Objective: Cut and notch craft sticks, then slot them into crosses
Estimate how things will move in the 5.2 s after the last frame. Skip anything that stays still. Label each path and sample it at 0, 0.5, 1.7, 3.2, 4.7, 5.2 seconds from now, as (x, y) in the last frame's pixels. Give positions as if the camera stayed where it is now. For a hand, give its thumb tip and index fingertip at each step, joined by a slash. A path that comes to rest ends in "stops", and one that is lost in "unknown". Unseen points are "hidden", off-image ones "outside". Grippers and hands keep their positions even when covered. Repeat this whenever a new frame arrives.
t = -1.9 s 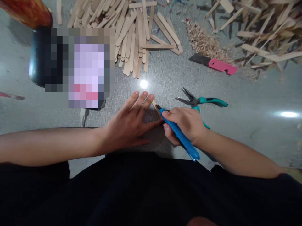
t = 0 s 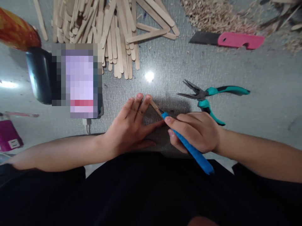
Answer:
blue utility knife: (187, 143) (187, 141) (182, 152) (181, 147) (183, 149) (183, 148)
wooden craft stick: (156, 109) (156, 109) (157, 117) stops
left hand: (152, 140)/(167, 115) (153, 141)/(166, 116) (156, 140)/(163, 120) (158, 141)/(161, 121) (161, 147)/(162, 118) (160, 148)/(163, 118)
right hand: (173, 127)/(164, 122) (159, 123)/(158, 115) (163, 138)/(159, 131) (160, 133)/(155, 124) (161, 129)/(159, 128) (163, 128)/(160, 128)

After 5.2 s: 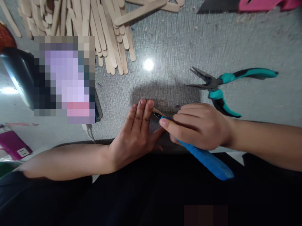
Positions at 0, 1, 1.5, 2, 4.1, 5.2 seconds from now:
blue utility knife: (193, 149) (195, 150) (197, 151) (198, 149) hidden (207, 146)
wooden craft stick: (159, 113) (159, 113) (159, 114) (159, 111) (164, 103) (161, 115)
left hand: (166, 145)/(167, 115) (166, 145)/(170, 115) (164, 144)/(170, 116) (161, 145)/(173, 118) (155, 123)/(152, 116) (158, 125)/(168, 101)

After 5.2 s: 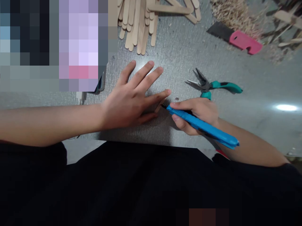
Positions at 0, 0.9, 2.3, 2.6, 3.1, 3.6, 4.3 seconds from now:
blue utility knife: (201, 126) (199, 129) (195, 134) (193, 137) (188, 141) (189, 139) (193, 136)
right hand: (173, 116)/(168, 109) (173, 114)/(167, 113) (170, 119)/(165, 121) (167, 118)/(167, 124) (171, 123)/(168, 128) (169, 120)/(167, 123) (167, 117)/(169, 124)

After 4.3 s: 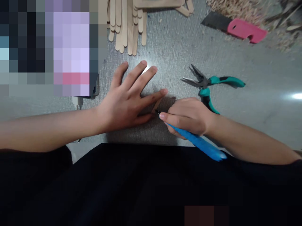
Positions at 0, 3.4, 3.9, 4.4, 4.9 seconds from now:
blue utility knife: (191, 136) (167, 102) (168, 102) (219, 81) (210, 87)
wooden craft stick: (158, 104) (141, 98) (134, 89) (130, 86) (136, 75)
left hand: (155, 114)/(164, 93) (139, 96)/(132, 79) (142, 90)/(138, 91) (137, 79)/(132, 86) (147, 84)/(140, 91)
right hand: (164, 118)/(168, 123) (169, 106)/(178, 115) (137, 108)/(153, 112) (207, 52)/(174, 60) (171, 90)/(181, 66)

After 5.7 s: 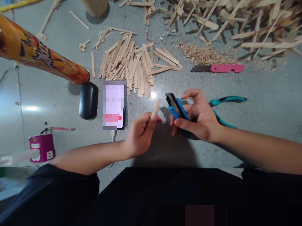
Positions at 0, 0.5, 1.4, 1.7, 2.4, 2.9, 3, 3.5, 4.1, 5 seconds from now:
blue utility knife: (178, 113) (180, 128) (183, 135) (182, 136) (190, 146) (191, 143) (190, 142) (187, 138) (186, 136) (185, 140)
wooden craft stick: (155, 110) (159, 113) (162, 115) (162, 116) (164, 118) (165, 117) stops
left hand: (157, 117)/(160, 123) (161, 120)/(162, 127) (163, 121)/(165, 128) (163, 122)/(164, 128) (166, 125)/(164, 130) (167, 125)/(164, 132) (168, 124)/(165, 132) (167, 121)/(162, 132) stops
right hand: (172, 123)/(183, 104) (165, 128)/(167, 126) (164, 126)/(164, 125) (164, 125)/(164, 126) (167, 124)/(173, 133) (165, 124)/(172, 131) (165, 123)/(171, 129) (163, 124)/(170, 128) (165, 124)/(169, 128) (162, 127)/(172, 130)

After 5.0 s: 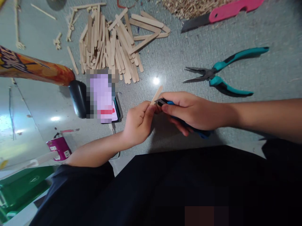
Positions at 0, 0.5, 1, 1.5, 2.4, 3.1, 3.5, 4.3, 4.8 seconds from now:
blue utility knife: (183, 121) (190, 129) (190, 126) (184, 119) (182, 120) (184, 120) (182, 119) stops
left hand: (156, 103)/(158, 115) (160, 105)/(158, 117) (161, 104)/(158, 117) (157, 103)/(155, 120) (160, 106)/(156, 119) (159, 104)/(155, 118) (156, 106)/(159, 115) (154, 106)/(156, 94) (157, 105)/(156, 115)
right hand: (155, 111)/(167, 112) (159, 110)/(168, 117) (159, 108)/(171, 117) (158, 109)/(164, 112) (158, 110)/(166, 115) (156, 111)/(165, 113) stops

